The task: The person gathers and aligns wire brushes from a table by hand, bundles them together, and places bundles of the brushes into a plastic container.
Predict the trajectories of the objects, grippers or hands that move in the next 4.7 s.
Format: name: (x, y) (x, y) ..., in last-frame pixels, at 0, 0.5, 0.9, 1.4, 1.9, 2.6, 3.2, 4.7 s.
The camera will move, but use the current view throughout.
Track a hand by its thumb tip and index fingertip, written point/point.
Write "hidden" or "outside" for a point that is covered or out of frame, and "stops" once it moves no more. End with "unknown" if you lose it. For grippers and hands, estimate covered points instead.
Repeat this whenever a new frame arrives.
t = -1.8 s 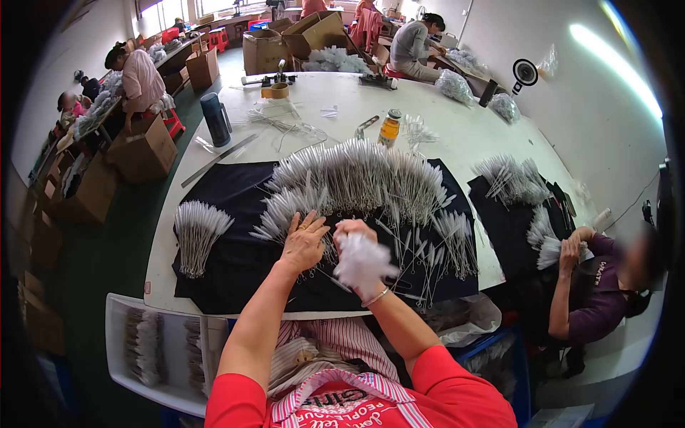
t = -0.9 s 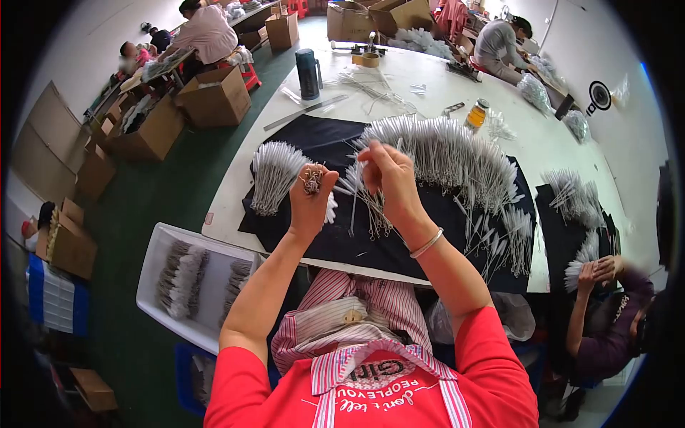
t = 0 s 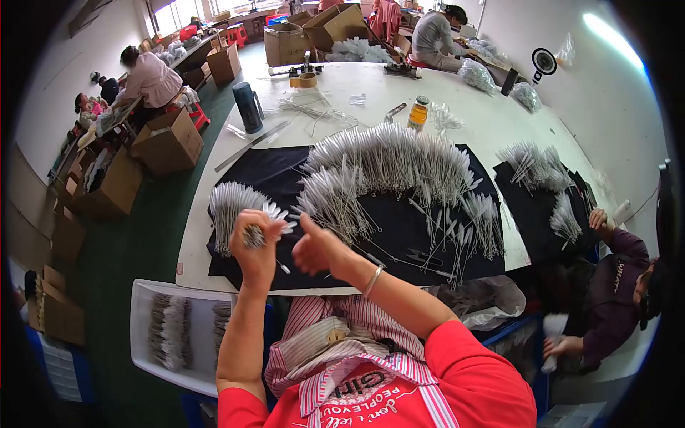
bundle of white wire brushes: (262, 226) (306, 207) (300, 216) (282, 219) (290, 222) (290, 216) (281, 215) (279, 247)
left hand: (285, 219)/(267, 229) (327, 272)/(285, 234) (320, 259)/(317, 261) (306, 262)/(302, 263) (309, 257)/(298, 259) (319, 254)/(307, 254) (318, 249)/(305, 247) (315, 270)/(310, 272)
right hand: (305, 215)/(296, 252) (294, 220)/(293, 217) (331, 177)/(285, 191) (326, 176)/(326, 181) (275, 202)/(277, 181) (305, 165)/(310, 157) (306, 179)/(304, 174) (459, 192)/(480, 185)

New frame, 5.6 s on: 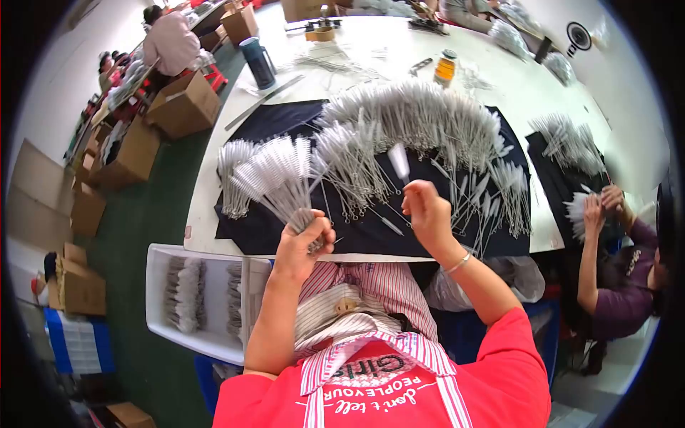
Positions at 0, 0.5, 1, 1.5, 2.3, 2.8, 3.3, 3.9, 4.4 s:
bundle of white wire brushes: (283, 185) (325, 149) (339, 137) (387, 128) (453, 152) (459, 160) (459, 179) (466, 187) (448, 190)
few white wire brushes: (401, 169) (356, 133) hidden hidden hidden hidden hidden hidden hidden
left hand: (319, 219)/(319, 215) (353, 194)/(351, 188) (365, 177)/(359, 163) (396, 184)/(392, 174) (451, 187)/(449, 185) (453, 194)/(451, 189) (450, 228)/(448, 211) (444, 244)/(443, 225) (437, 242)/(439, 219)
right hand: (402, 197)/(401, 193) (356, 159)/(356, 154) (365, 149)/(363, 144) (389, 145)/(389, 141) (459, 166)/(450, 159) (467, 173)/(459, 170) (472, 182)/(470, 178) (503, 203)/(467, 175) (473, 194)/(474, 191)

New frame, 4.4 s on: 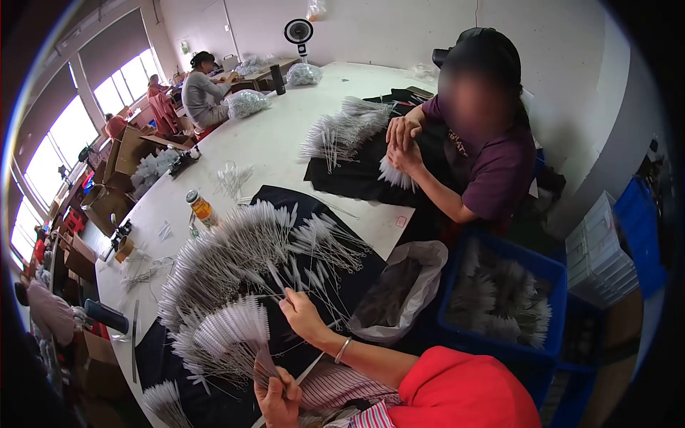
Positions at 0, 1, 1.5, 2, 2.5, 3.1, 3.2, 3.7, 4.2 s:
bundle of white wire brushes: (244, 337) (226, 340) (194, 349) (188, 341) (196, 368) (202, 368) (200, 365) (204, 364) (214, 332)
left hand: (270, 379)/(264, 356) (275, 375)/(279, 372) (241, 364)/(237, 352) (235, 357)/(226, 345) (244, 377)/(235, 367) (251, 379)/(242, 371) (251, 380)/(242, 372) (249, 377)/(242, 370) (254, 361)/(244, 348)
right hand: (281, 299)/(285, 289) (234, 365)/(226, 352) (217, 343)/(215, 347) (218, 330)/(217, 335) (212, 350)/(208, 343) (222, 344)/(218, 332) (213, 334)/(218, 326) (218, 327)/(222, 304) (227, 342)/(222, 342)

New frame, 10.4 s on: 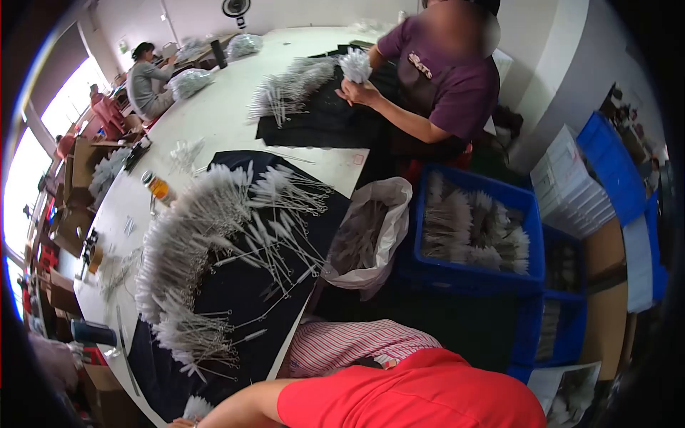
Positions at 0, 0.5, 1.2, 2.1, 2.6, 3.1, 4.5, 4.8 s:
bundle of white wire brushes: (197, 412) (214, 368) (205, 380) (191, 387) hidden hidden outside outside
tapered bundle of white wire brushes: (197, 412) (211, 380) (205, 380) (192, 395) hidden hidden outside outside
left hand: (199, 349)/(202, 326) (173, 281)/(175, 266) (219, 361)/(212, 354) (202, 312)/(196, 303) unknown

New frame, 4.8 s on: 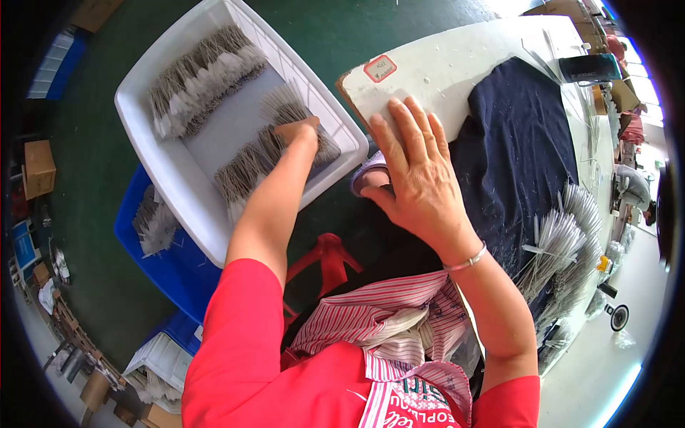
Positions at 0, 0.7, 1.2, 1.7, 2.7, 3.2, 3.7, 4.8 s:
bundle of white wire brushes: (296, 120) (306, 118) (315, 123) (315, 123) hidden hidden hidden hidden
tapered bundle of white wire brushes: (296, 120) (306, 118) (315, 123) (315, 123) hidden hidden hidden hidden
loose bunch of white wire brushes: (552, 248) (552, 248) (552, 248) (552, 248) (552, 248) (548, 252) (556, 245) (568, 259)
left hand: (319, 122)/(283, 132) (334, 135)/(327, 139) (299, 148)/(282, 152) (302, 160)/(297, 164) (549, 285)/(542, 253) (562, 284)/(541, 264) (559, 275)/(549, 271) (561, 282)/(557, 276)
right hand: (375, 189)/(378, 118) (376, 192)/(377, 121) (371, 191)/(378, 122) (371, 191)/(378, 119) (552, 311)/(553, 309) (550, 280)/(540, 277) (534, 286)/(544, 274) (571, 308)/(575, 303)

